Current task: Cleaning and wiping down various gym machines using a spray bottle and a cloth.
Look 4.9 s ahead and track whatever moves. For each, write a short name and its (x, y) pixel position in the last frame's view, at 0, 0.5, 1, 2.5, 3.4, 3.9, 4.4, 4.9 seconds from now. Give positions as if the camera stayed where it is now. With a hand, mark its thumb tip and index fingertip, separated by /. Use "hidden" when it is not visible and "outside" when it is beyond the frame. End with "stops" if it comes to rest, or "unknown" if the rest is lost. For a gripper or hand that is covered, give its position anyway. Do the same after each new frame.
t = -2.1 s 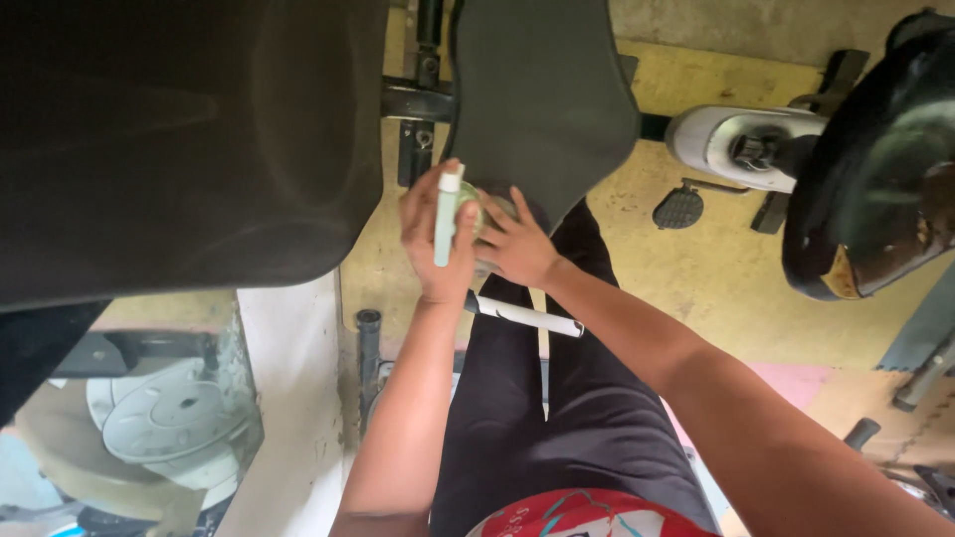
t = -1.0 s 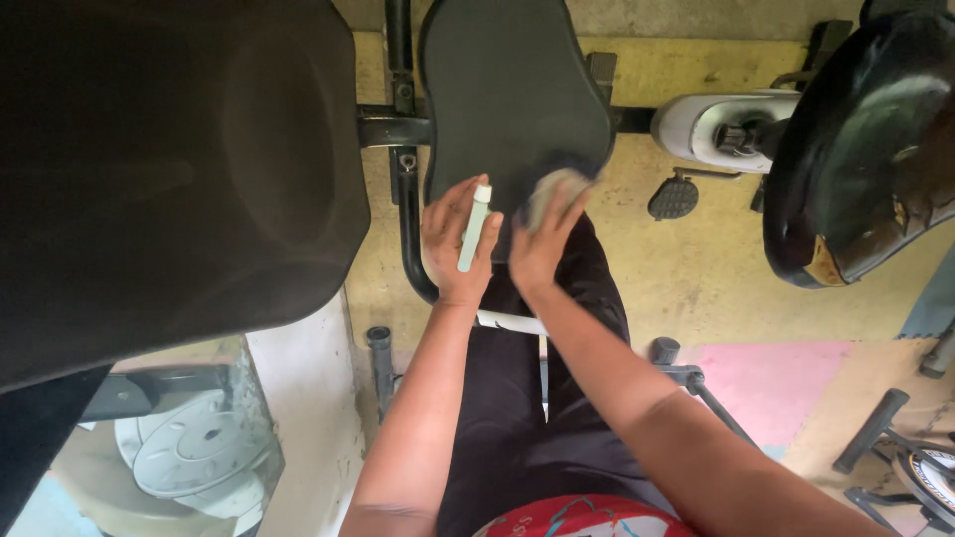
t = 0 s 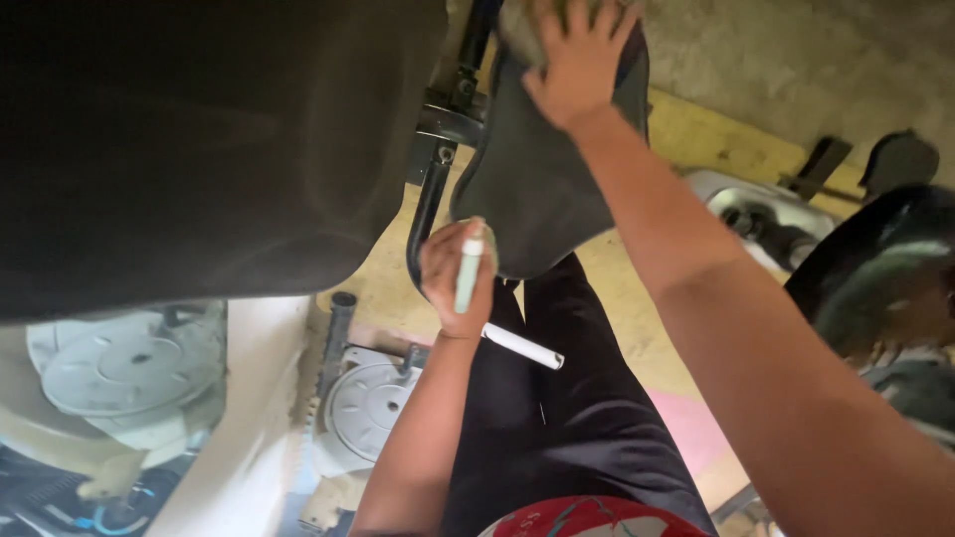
green spray bottle: (472, 264) (441, 229) (532, 205) (531, 79) (425, 202) (399, 251) (380, 311) (380, 317)
grey and blue cloth: (549, 24) (488, 188) (557, 111) outside (472, 36) (461, 82) (450, 144) (477, 114)
left hand: (489, 249)/(483, 223) (443, 207)/(425, 190) (539, 179)/(529, 145) (536, 57)/(531, 13) (434, 176)/(414, 146) (413, 228)/(392, 206) (397, 290)/(378, 274) (398, 298)/(380, 283)
right hand: (534, 68)/(549, 9) (495, 259)/(461, 218) (585, 167)/(534, 111) outside (442, 80)/(440, 48) (440, 125)/(440, 88) (432, 196)/(435, 171) (426, 288)/(422, 276)

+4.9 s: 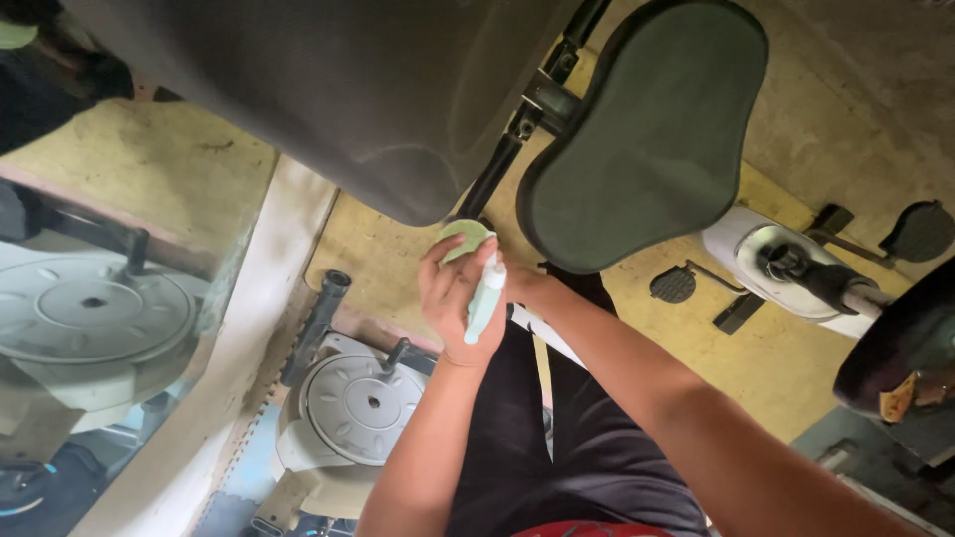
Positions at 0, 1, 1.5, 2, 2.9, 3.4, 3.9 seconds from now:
green spray bottle: (476, 279) (604, 228) (608, 205) (591, 239) (511, 260) (457, 293) (445, 295)
grey and blue cloth: (569, 98) (680, 25) (723, 151) (548, 100) outside (391, 169) outside
left hand: (497, 261)/(490, 238) (622, 215)/(638, 188) (622, 186)/(632, 155) (605, 225)/(609, 197) (515, 232)/(497, 210) (458, 265)/(438, 249) (454, 260)/(434, 237)
right hand: (468, 273)/(463, 261) (619, 65)/(662, 1) (672, 174)/(725, 130) (537, 135)/(548, 73) outside (397, 231)/(376, 136) outside

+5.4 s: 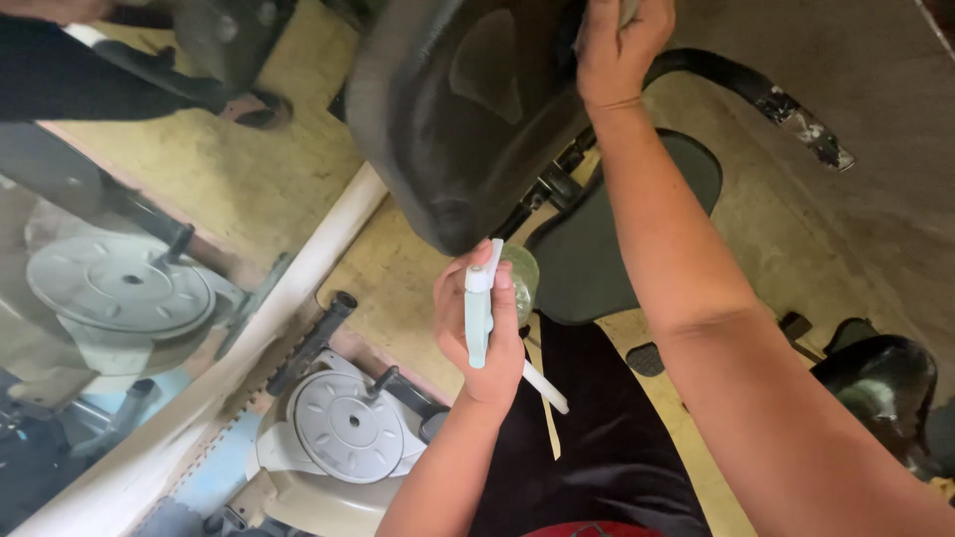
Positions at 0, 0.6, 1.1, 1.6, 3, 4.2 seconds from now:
green spray bottle: (489, 298) (448, 319) (417, 343) (389, 371) (458, 347) (499, 322)
grey and blue cloth: (615, 15) (569, 144) (503, 146) (374, 116) hidden (630, 87)
left hand: (503, 275)/(495, 256) (456, 300)/(445, 282) (423, 320)/(419, 308) (392, 348)/(395, 335) (470, 327)/(464, 309) (511, 301)/(504, 280)
right hand: outside/(612, 2) (587, 128)/(564, 115) (490, 151)/(542, 104) (366, 122)/(389, 88) (599, 34)/(618, 23) (617, 90)/(631, 74)

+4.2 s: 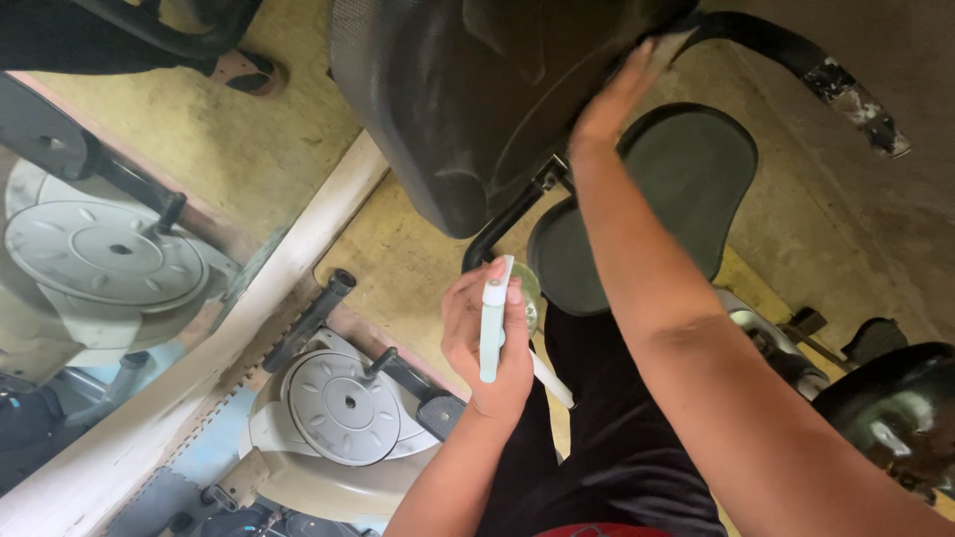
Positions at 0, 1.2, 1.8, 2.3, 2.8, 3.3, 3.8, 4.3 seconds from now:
green spray bottle: (500, 313) (467, 354) (471, 353) (486, 345) (465, 332) (406, 325) (383, 331) (386, 336)
grey and blue cloth: (657, 52) hidden (450, 219) (388, 72) (628, 25) (532, 161) (389, 80) hidden
left hand: (515, 289)/(508, 265) (482, 332)/(474, 311) (485, 333)/(478, 312) (504, 321)/(498, 298) (479, 307)/(467, 284) (414, 298)/(397, 279) (385, 302)/(362, 280) (394, 306)/(386, 285)

